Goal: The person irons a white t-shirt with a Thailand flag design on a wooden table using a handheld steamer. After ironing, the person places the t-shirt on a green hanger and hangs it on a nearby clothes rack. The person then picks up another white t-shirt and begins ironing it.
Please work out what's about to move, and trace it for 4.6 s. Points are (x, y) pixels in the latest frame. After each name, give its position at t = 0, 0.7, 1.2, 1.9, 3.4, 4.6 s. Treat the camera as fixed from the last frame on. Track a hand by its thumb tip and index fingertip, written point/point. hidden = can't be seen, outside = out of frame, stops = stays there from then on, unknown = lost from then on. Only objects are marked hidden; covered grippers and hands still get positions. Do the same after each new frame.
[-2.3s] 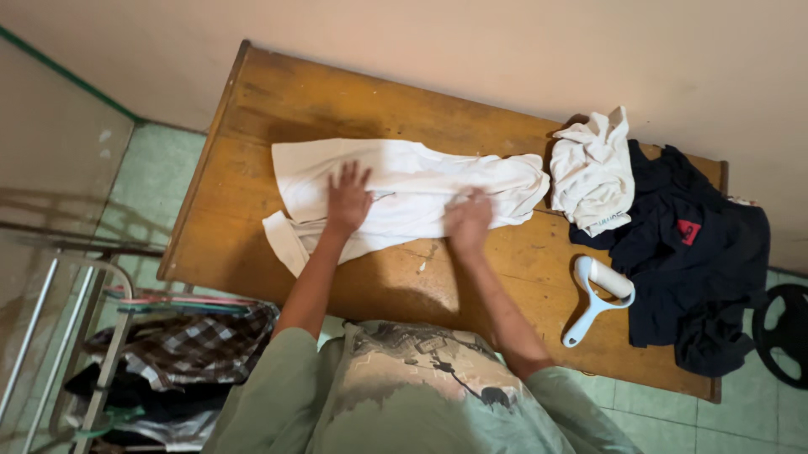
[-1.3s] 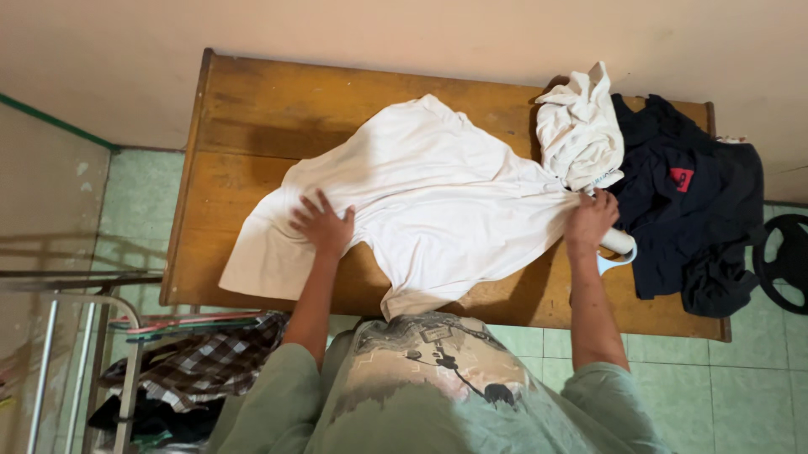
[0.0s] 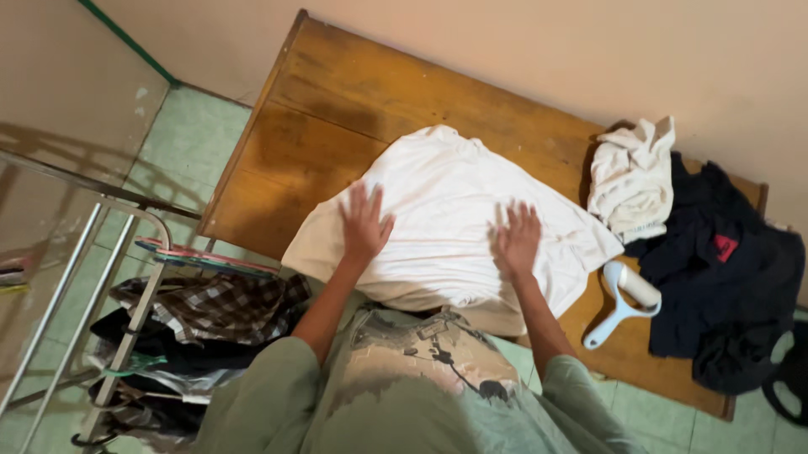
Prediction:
white t-shirt: (442, 233) (434, 262) (450, 262) (449, 250) (448, 293) (450, 273)
left hand: (394, 221)/(379, 192) (390, 256)/(375, 226) (420, 181)/(413, 158) (382, 168)/(368, 140) (404, 230)/(401, 200) (413, 278)/(398, 240)
right hand: (498, 233)/(510, 211) (451, 254)/(452, 229) (447, 181)/(462, 163) (472, 174)/(483, 154) (416, 237)/(427, 206) (514, 291)/(549, 285)

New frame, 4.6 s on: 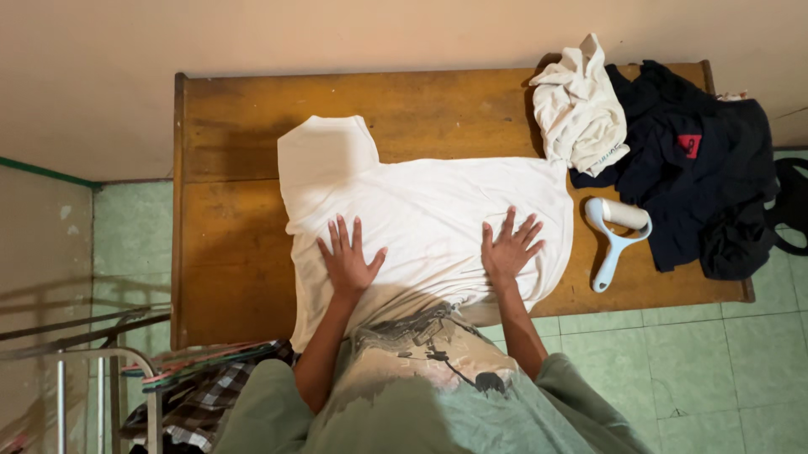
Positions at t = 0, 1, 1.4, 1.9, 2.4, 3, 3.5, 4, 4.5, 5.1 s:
white t-shirt: (423, 233) (442, 235) (431, 227) (409, 244) stops
light blue lint roller: (617, 233) (617, 233) (617, 233) (615, 227) (414, 182) (353, 173) (309, 149) (376, 165) (318, 146) (320, 147)
left hand: (385, 249)/(356, 218) (444, 245)/(431, 210) (532, 263)/(552, 239) (509, 252)/(516, 224) (349, 228)/(320, 206) (354, 225)/(305, 199) (357, 224)/(297, 198) (354, 220)/(294, 198) stops
right hand: (485, 225)/(515, 207) (547, 234)/(577, 215) (585, 257)/(621, 246) (603, 251)/(630, 242) (438, 198)/(444, 185) (362, 184)/(381, 165) (318, 162)/(340, 142) (385, 175)/(404, 155) (328, 161)/(350, 140) (327, 161)/(346, 135)

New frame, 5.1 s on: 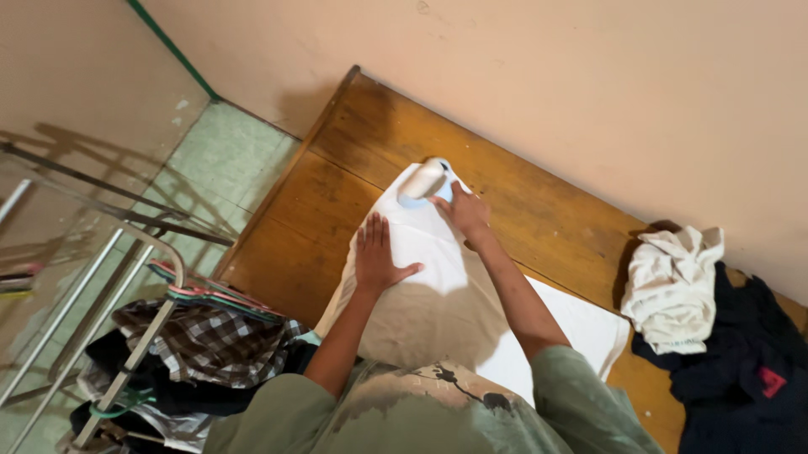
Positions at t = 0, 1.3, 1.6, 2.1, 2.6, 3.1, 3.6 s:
light blue lint roller: (429, 184) (454, 212) (469, 220) (484, 207) (538, 265) (542, 256) (451, 246)
left hand: (422, 268)/(381, 218) (421, 269)/(380, 219) (421, 267)/(379, 218) (410, 249)/(394, 214) (420, 236)/(419, 208) (416, 233)/(408, 204) (401, 262)/(382, 234)
right hand: (430, 200)/(455, 186) (458, 224)/(483, 210) (473, 233)/(497, 221) (482, 230)/(488, 229) (539, 294)/(548, 293) (542, 284)/(553, 283) (461, 265)/(481, 253)

